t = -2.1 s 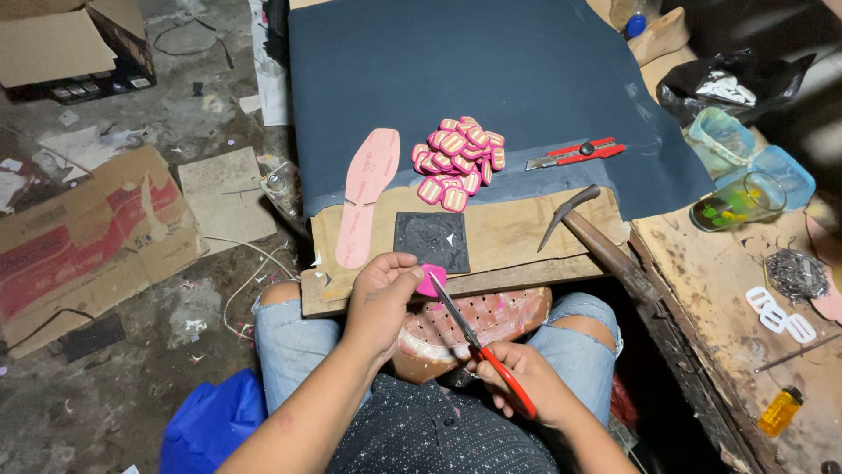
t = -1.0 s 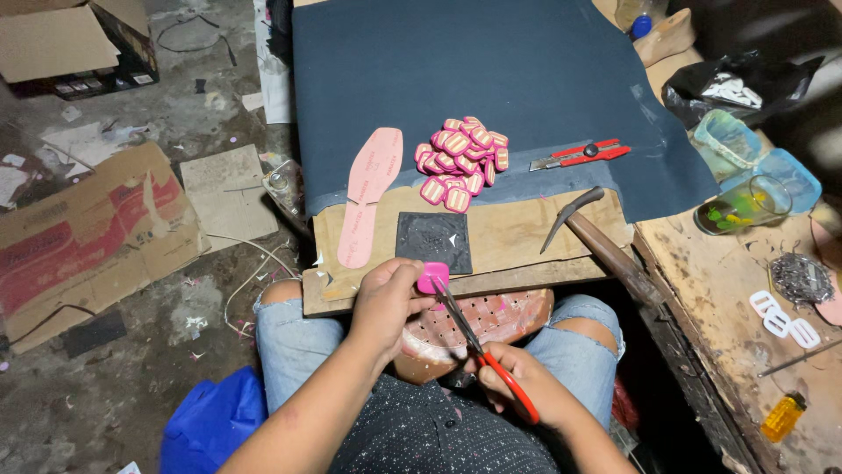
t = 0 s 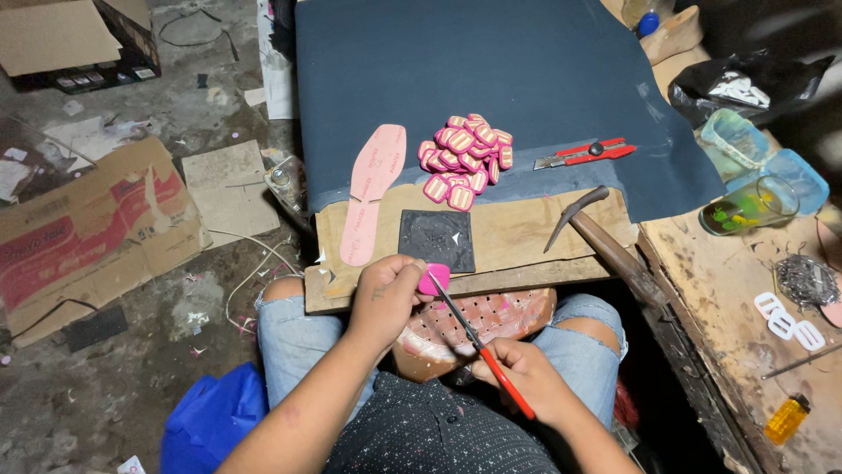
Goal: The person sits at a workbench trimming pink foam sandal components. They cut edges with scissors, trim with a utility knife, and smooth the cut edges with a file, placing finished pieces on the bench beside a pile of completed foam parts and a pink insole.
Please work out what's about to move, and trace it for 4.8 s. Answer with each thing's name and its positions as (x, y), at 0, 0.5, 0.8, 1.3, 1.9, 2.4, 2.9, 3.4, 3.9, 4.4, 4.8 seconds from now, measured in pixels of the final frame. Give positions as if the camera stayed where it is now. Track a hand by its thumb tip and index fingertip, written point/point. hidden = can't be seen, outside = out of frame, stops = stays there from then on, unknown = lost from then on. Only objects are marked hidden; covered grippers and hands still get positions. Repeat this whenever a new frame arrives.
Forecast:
pink foam buckle piece: (434, 279) (438, 267) (436, 272) (437, 274) (433, 267) (441, 259) (431, 270) (431, 271) (423, 265) (423, 282) (420, 275)
red-handled scissors: (480, 346) (481, 350) (482, 349) (481, 347) (480, 347) (483, 340) (481, 342) (476, 344) (476, 347) (477, 208) (478, 208)
left hand: (422, 264)/(432, 279) (430, 277)/(431, 268) (419, 263)/(427, 270) (424, 263)/(429, 276) (422, 264)/(426, 266) (430, 269)/(431, 256) (416, 257)/(427, 270) (419, 257)/(426, 273) (409, 255)/(413, 261) (418, 282)/(421, 264) (419, 282)/(418, 263)
right hand: (477, 368)/(485, 375) (477, 369)/(469, 372) (484, 365)/(470, 375) (478, 364)/(472, 370) (475, 368)/(478, 374) (483, 359)/(467, 363) (483, 360)/(471, 369) (471, 362)/(475, 372) (467, 369)/(487, 372) (487, 233)/(497, 208) (487, 237)/(502, 213)

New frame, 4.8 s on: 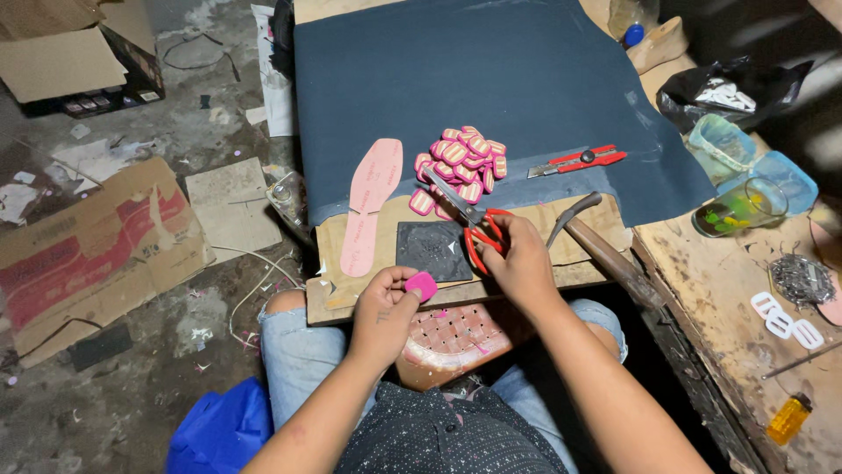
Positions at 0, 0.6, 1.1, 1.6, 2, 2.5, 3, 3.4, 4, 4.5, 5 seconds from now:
pink foam buckle piece: (420, 286) (412, 274) (403, 257) (425, 290) (431, 292) (441, 294) (453, 320) (444, 308) (461, 321) (449, 300) (455, 312)
red-handled scissors: (474, 219) (474, 232) (475, 233) stops
wooden-handled cobbler hammer: (593, 245) (593, 245) (593, 245) (593, 245) (583, 234) (501, 349) (507, 351) (508, 352) (513, 327) (498, 358) (500, 365)
left hand: (419, 293)/(417, 274) (407, 282)/(402, 265) (398, 267)/(393, 251) (414, 298)/(410, 284) (420, 295)/(419, 286) (431, 307)/(428, 296) (441, 320)/(440, 317) (433, 312)/(432, 302) (451, 320)/(455, 302) (441, 309)/(438, 300) (448, 321)/(450, 318)
right hand: (484, 246)/(498, 222) (482, 252)/(495, 228) (482, 258)/(491, 235) (546, 243)/(557, 222) (572, 250)/(596, 240) (473, 351)/(473, 327) (464, 355)/(480, 341) (460, 346)/(488, 341) (476, 326)/(491, 318) (468, 357)/(485, 345) (466, 366)/(484, 354)

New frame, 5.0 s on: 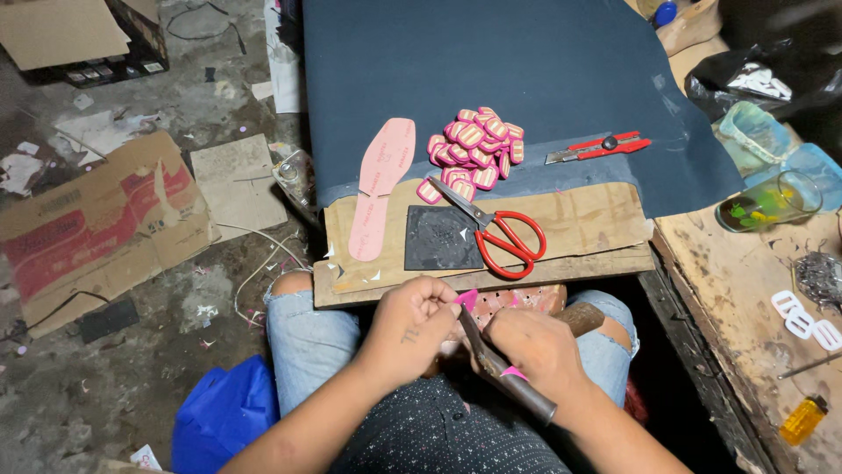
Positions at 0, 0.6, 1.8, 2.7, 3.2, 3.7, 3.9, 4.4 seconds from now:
pink foam buckle piece: (464, 302) (443, 286) (415, 283) (422, 277) (451, 295) (427, 268) stops
wooden-handled cobbler hammer: (513, 361) (536, 326) (603, 223) (603, 223) (603, 223) (603, 223) (604, 220) (619, 219)
black square pad: (443, 237) (443, 237) (441, 238) (672, 138) (628, 131) stops
left hand: (457, 310)/(460, 307) (427, 291)/(430, 277) (401, 289)/(407, 277) (408, 281)/(415, 266) (436, 298)/(445, 287) (411, 276)/(420, 262) (413, 271)/(424, 260) (425, 286)/(426, 264)
right hand: (475, 358)/(495, 347) (502, 304)/(531, 304) (466, 273)/(457, 237) (702, 160)/(701, 154) (472, 310)/(472, 288) (516, 272)/(521, 256) (592, 240)/(619, 212) (613, 245)/(644, 227)

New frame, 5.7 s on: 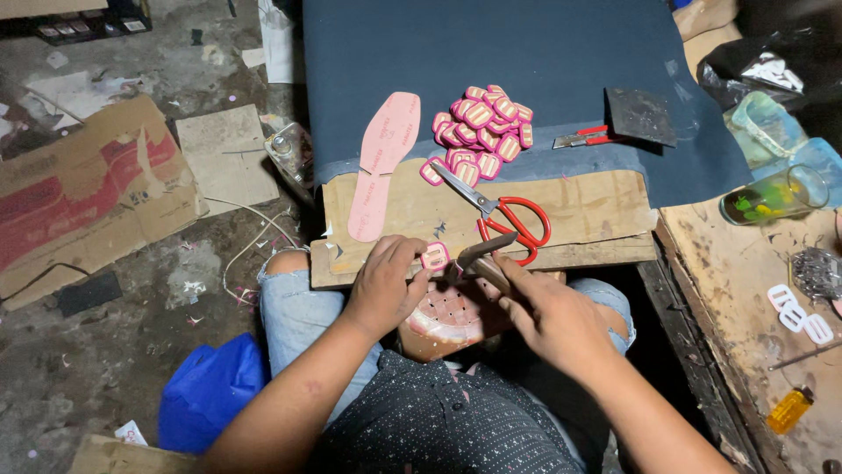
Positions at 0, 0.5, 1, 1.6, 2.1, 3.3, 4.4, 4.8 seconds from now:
pink foam buckle piece: (434, 257) (434, 256) (435, 260) (433, 260) (429, 258) (428, 294) (450, 296) (452, 299)
wooden-handled cobbler hammer: (491, 267) (476, 276) (480, 278) (470, 281) (469, 267) (507, 322) (505, 352) (518, 337)
left hand: (424, 273)/(422, 248) (424, 274)/(424, 251) (429, 278)/(428, 255) (429, 280)/(426, 251) (431, 276)/(417, 239) (422, 301)/(424, 275) (446, 304)/(450, 281) (443, 302)/(450, 293)
right hand: (506, 307)/(498, 251) (497, 312)/(488, 268) (486, 306)/(489, 279) (470, 305)/(468, 275) (467, 294)/(474, 267) (493, 337)/(496, 312) (472, 342)/(486, 340) (487, 336)/(493, 338)

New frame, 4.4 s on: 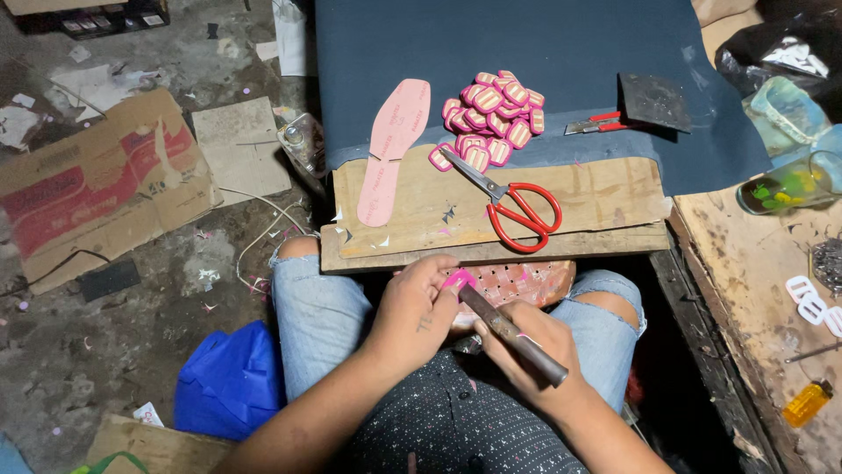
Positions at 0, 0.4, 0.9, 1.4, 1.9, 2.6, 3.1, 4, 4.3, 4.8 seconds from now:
pink foam buckle piece: (458, 283) (460, 286) (460, 284) (459, 282) (466, 280) (450, 233) (454, 226) (447, 221) (449, 235) (435, 241)
wooden-handled cobbler hammer: (512, 336) (525, 324) (504, 332) (506, 339) (508, 340) (518, 283) (497, 287) (522, 253) (516, 236) (470, 237)
left hand: (454, 291)/(458, 269) (451, 289)/(458, 280) (447, 293)/(458, 280) (448, 291)/(456, 281) (447, 288)/(456, 282) (437, 234)/(440, 226) (438, 236)/(441, 229) (435, 236)/(440, 219) (434, 262)/(440, 242) (433, 263)/(437, 248)
right hand: (480, 328)/(493, 326) (495, 324)/(501, 326) (475, 324)/(488, 321) (474, 332)/(491, 332) (480, 342)/(491, 330) (491, 284)/(503, 279) (477, 289)/(492, 278) (504, 254)/(520, 240) (501, 257)/(512, 231) (468, 254)/(456, 221)

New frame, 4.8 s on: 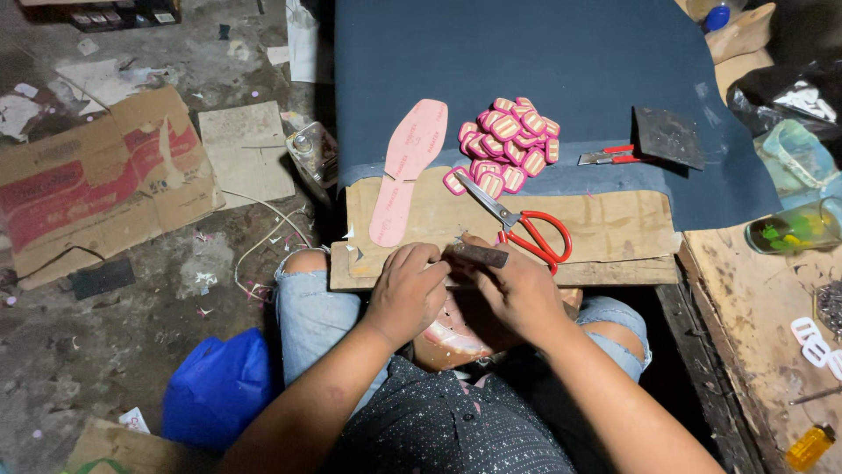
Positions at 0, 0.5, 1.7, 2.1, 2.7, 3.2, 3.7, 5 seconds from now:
wooden-handled cobbler hammer: (479, 261) (531, 241) (491, 245) (481, 258) (488, 265) (490, 270) (497, 283) (541, 235)
left hand: (441, 284)/(445, 270) (464, 272)/(453, 256) (440, 273)/(448, 263) (444, 270)/(441, 250) (432, 266)/(441, 247) (432, 267)/(441, 247) (433, 269)/(442, 247) (441, 273)/(442, 248)
right hand: (476, 277)/(466, 243) (509, 256)/(509, 223) (479, 260)/(478, 234) (479, 274)/(469, 244) (477, 281)/(475, 252) (475, 283)/(472, 255) (485, 298)/(482, 277) (539, 248)/(546, 216)

